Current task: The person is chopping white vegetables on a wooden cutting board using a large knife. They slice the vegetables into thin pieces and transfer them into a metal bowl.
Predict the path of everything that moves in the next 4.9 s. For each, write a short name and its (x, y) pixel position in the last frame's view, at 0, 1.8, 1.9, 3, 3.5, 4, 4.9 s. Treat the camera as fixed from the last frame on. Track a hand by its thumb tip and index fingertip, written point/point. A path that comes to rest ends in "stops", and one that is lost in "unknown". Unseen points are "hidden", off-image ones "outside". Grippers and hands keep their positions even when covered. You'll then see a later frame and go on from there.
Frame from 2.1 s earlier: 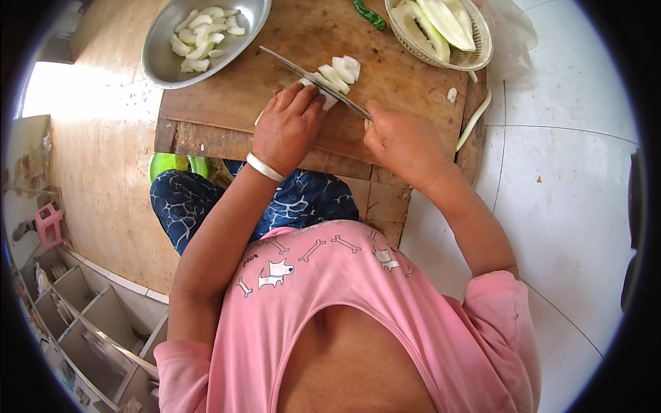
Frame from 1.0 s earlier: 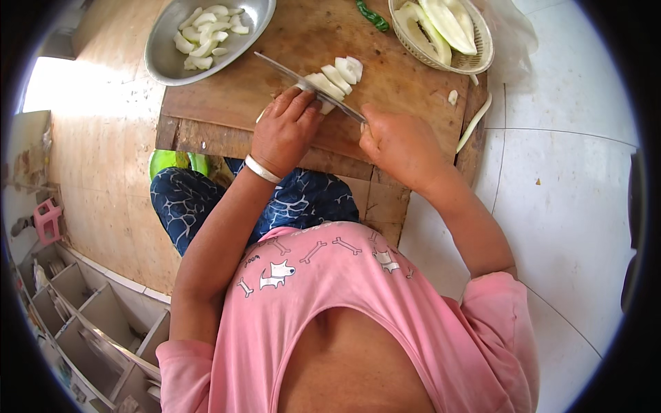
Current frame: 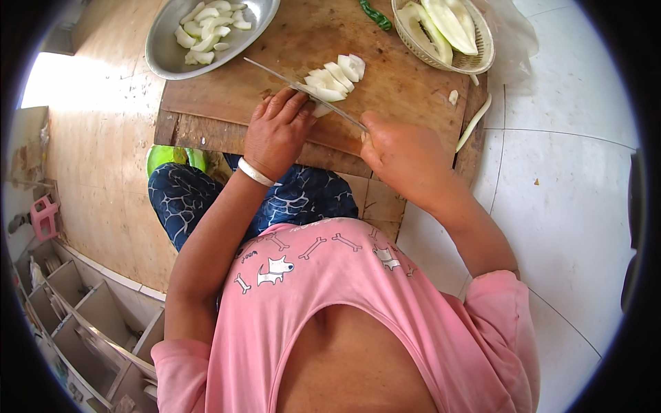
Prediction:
left hand: (308, 123)/(309, 108) (305, 113)/(312, 96) (306, 113)/(312, 96) (292, 115)/(295, 97) (298, 113)/(296, 98) (305, 117)/(306, 102) (302, 120)/(305, 104)
right hand: (368, 141)/(373, 133) (371, 128)/(373, 120) (370, 128)/(373, 120) (357, 122)/(358, 114) (368, 133)/(372, 125) (361, 123)/(362, 116) (362, 133)/(365, 124)

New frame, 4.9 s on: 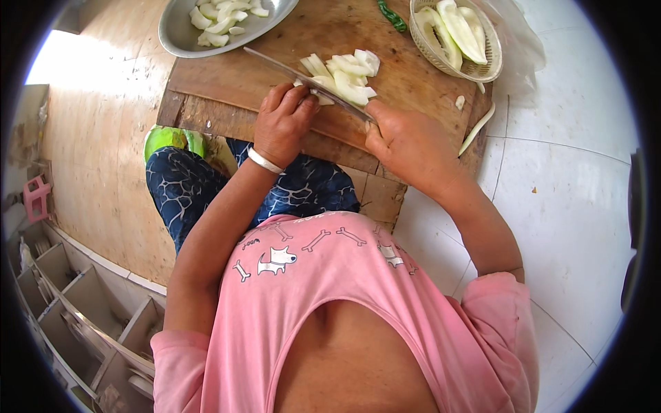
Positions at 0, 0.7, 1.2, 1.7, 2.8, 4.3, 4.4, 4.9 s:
steel cleaver with wooden handle: (310, 84) (307, 83) (305, 81) (297, 89) (311, 31) (368, 94) (365, 68) (340, 26)
white vegetable piece: (318, 91) (318, 92) (320, 90) (326, 86) (330, 86) (364, 45) (361, 9) (235, 8)
left hand: (311, 112)/(315, 97) (300, 116)/(311, 98) (297, 117)/(309, 99) (299, 115)/(306, 100) (272, 9)/(275, 2) (378, 47)/(356, 13) (374, 14)/outside outside
right hand: (373, 129)/(375, 120) (369, 128)/(370, 117) (359, 123)/(361, 115) (358, 127)/(360, 121) (382, 44)/(375, 35) (359, 134)/(358, 134) (354, 112)/(353, 113) (340, 83)/(342, 82)

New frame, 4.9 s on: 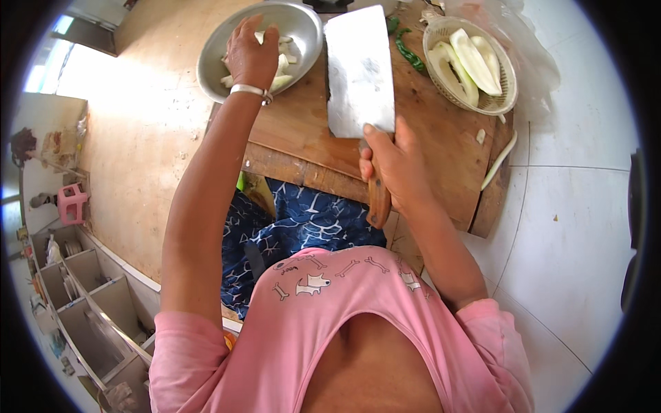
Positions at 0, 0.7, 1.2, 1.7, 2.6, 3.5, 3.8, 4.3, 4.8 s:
steel cleaver with wooden handle: (360, 74) (402, 136) (320, 86) (387, 166) (407, 151) (384, 131) (379, 128) (373, 124) (377, 119)
long peeled white vegetable piece: (475, 62) (475, 62) (475, 62) (478, 65) (348, 121) (346, 141) stops
left hand: (277, 30)/(264, 21) (384, 98)/(378, 76) (278, 22)/(275, 8) (463, 91)/(478, 71) (328, 152)/(349, 133) (363, 145)/(369, 128) (364, 146)/(374, 127) (363, 145)/(373, 127) (365, 145)/(369, 133)
right hand: (363, 130)/(366, 128) (396, 181)/(398, 178) (332, 153)/(327, 145) (391, 203)/(387, 198) (412, 204)/(410, 197) (420, 190)/(425, 181) (420, 184)/(426, 175) (417, 182)/(424, 177) (411, 173)/(419, 167)

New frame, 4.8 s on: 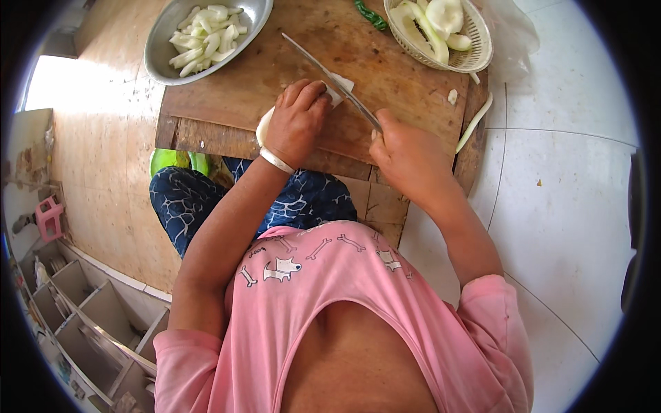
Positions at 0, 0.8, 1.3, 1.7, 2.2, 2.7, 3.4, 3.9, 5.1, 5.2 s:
steel cleaver with wooden handle: (334, 82) (323, 87) (323, 84) (319, 84) (311, 87) (306, 91) (313, 85) (312, 92) (319, 84) (314, 90)
long peeled white vegetable piece: (299, 110) (294, 111) (293, 111) (291, 110) (288, 111) (285, 112) (298, 104) (294, 106) (305, 101) (301, 100)
left hand: (324, 111)/(328, 98) (319, 118)/(325, 100) (315, 120)/(323, 102) (312, 119)/(319, 102) (310, 120)/(316, 102) (306, 121)/(313, 104) (315, 112)/(318, 100) (310, 114)/(314, 102) (316, 114)/(319, 100) (316, 114)/(318, 101)
right hand: (376, 136)/(384, 130) (377, 143)/(383, 135) (374, 141)/(379, 135) (367, 136)/(373, 130) (364, 137)/(371, 131) (361, 142)/(369, 133) (369, 133)/(375, 125) (370, 142)/(375, 131) (376, 135)/(380, 127) (376, 137)/(380, 130)

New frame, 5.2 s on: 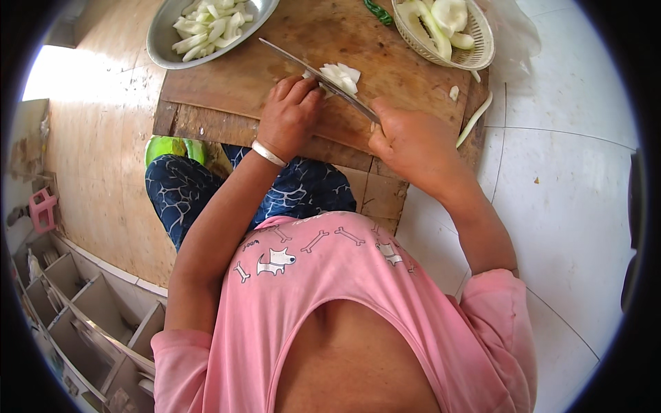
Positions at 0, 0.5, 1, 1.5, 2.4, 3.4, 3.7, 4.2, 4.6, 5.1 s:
steel cleaver with wooden handle: (321, 78) (324, 74) (321, 72) (322, 70) (306, 70) (251, 16) (350, 59) (325, 87) (312, 91) (306, 82)
left hand: (319, 104)/(322, 91) (313, 104)/(321, 91) (316, 104)/(322, 90) (317, 99)/(321, 88) (305, 103)/(312, 87) outside (238, 41)/(237, 23) (302, 111)/(308, 91) (296, 117)/(309, 94) (298, 113)/(304, 96)
right hand: (381, 128)/(385, 121) (377, 126)/(382, 120) (372, 118)/(375, 111) (375, 116)/(377, 109) (360, 112)/(361, 105) (334, 12)/(323, 6) (398, 117)/(403, 105) (381, 138)/(387, 128) (378, 136)/(383, 126) (372, 129)/(375, 118)

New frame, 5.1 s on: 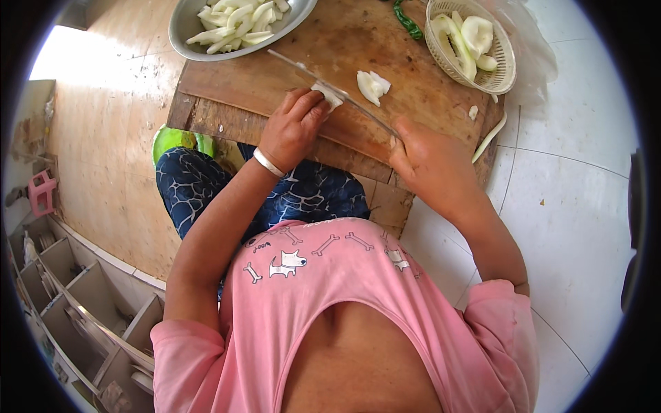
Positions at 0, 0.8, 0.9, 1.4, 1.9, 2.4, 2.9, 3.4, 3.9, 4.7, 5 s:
long peeled white vegetable piece: (325, 98) (326, 99) (327, 98) (331, 97) (336, 96) (333, 97) (333, 99) (329, 101) (326, 102) (327, 104) (328, 75)
left hand: (320, 120)/(328, 103) (324, 118)/(333, 103) (324, 118)/(333, 103) (323, 117)/(334, 100) (327, 115)/(337, 99) (326, 116)/(337, 99) (323, 118)/(334, 102) (319, 117)/(330, 102) (318, 118)/(326, 103) (314, 115)/(322, 105) (303, 120)/(289, 105)
right hand: (396, 145)/(400, 134) (397, 148)/(403, 139) (394, 144)/(399, 137) (396, 145)/(403, 140) (399, 142)/(406, 134) (395, 140)/(400, 133) (389, 139)/(394, 132) (386, 138)/(393, 133) (387, 140)/(392, 134) (384, 145)/(387, 136) (409, 135)/(411, 122)

